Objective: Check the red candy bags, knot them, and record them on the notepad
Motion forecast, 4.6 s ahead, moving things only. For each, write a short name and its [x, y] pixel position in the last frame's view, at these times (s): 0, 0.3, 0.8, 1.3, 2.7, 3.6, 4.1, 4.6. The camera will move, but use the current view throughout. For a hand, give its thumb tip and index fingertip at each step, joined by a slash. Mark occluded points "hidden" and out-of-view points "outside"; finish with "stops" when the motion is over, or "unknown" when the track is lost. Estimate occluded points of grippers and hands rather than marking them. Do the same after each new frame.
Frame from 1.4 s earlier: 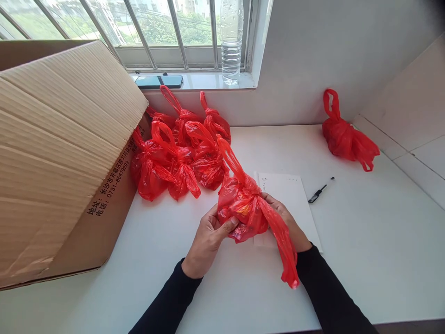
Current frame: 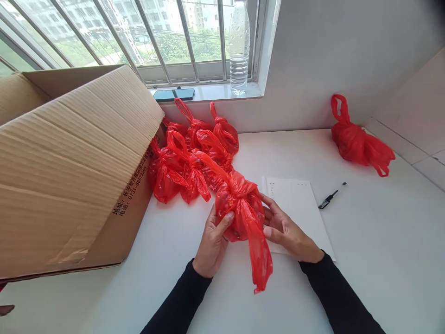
red plastic candy bag: [239, 208] [240, 208] [241, 209] [242, 208] [247, 209] [244, 213] [234, 221] hidden
left hand: [234, 211]/[230, 194] [237, 216]/[235, 198] [238, 223]/[237, 205] [240, 222]/[236, 205] [241, 221]/[244, 206] [236, 216]/[240, 211] [224, 217]/[227, 209] unknown
right hand: [261, 226]/[254, 194] [254, 222]/[253, 196] [251, 232]/[245, 206] [250, 235]/[243, 215] [261, 218]/[256, 208] [256, 231]/[251, 214] [245, 247]/[237, 221] [245, 236]/[236, 222]

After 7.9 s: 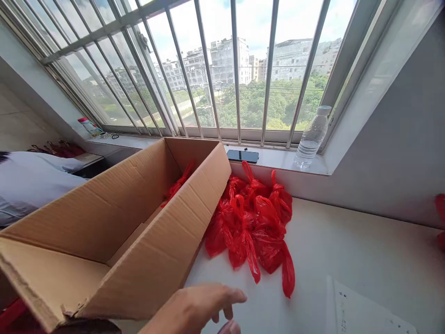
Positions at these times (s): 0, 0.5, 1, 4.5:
red plastic candy bag: [218, 232] [222, 223] outside hidden
left hand: [229, 325]/[246, 289] [230, 226]/[225, 221] outside [216, 193]/[216, 194]

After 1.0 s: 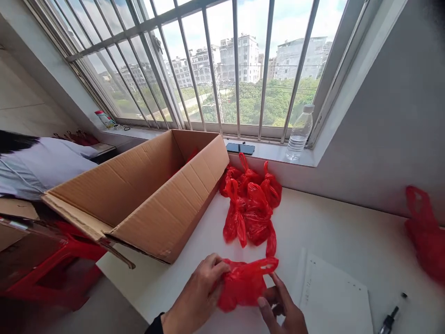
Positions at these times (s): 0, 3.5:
left hand: [220, 277]/[233, 277] [209, 167]/[210, 170]

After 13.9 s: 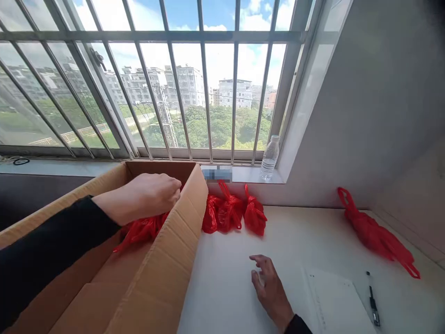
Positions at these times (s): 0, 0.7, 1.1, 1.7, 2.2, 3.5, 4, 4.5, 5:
red plastic candy bag: [254, 216] [249, 229] [241, 288] [260, 290] [251, 301] [104, 276] [102, 275] stops
left hand: [189, 198]/[181, 205] [220, 233]/[219, 232] [224, 251]/[217, 261] [227, 246]/[219, 251] [245, 314]/[255, 290] [117, 245]/[115, 239] unknown
right hand: [258, 268]/[250, 257] [256, 230]/[249, 220] [265, 254]/[255, 246] [272, 275]/[269, 268] [268, 291]/[259, 294] unknown

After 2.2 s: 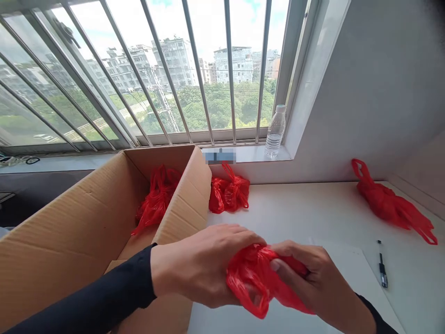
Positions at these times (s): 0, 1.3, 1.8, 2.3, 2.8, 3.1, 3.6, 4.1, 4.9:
red plastic candy bag: [256, 276] [119, 258] [117, 257] [115, 257] [115, 257] [115, 257] [115, 257] hidden hidden
red plastic candy bag: [236, 193] [236, 193] [236, 193] [236, 193] [236, 198] [265, 223] [280, 237] [302, 258] [308, 240]
red plastic candy bag: [218, 195] [218, 195] [218, 195] [218, 195] [216, 200] [240, 231] [256, 247] [281, 274] outside
left hand: [250, 288]/[260, 267] [127, 231]/[124, 226] unknown

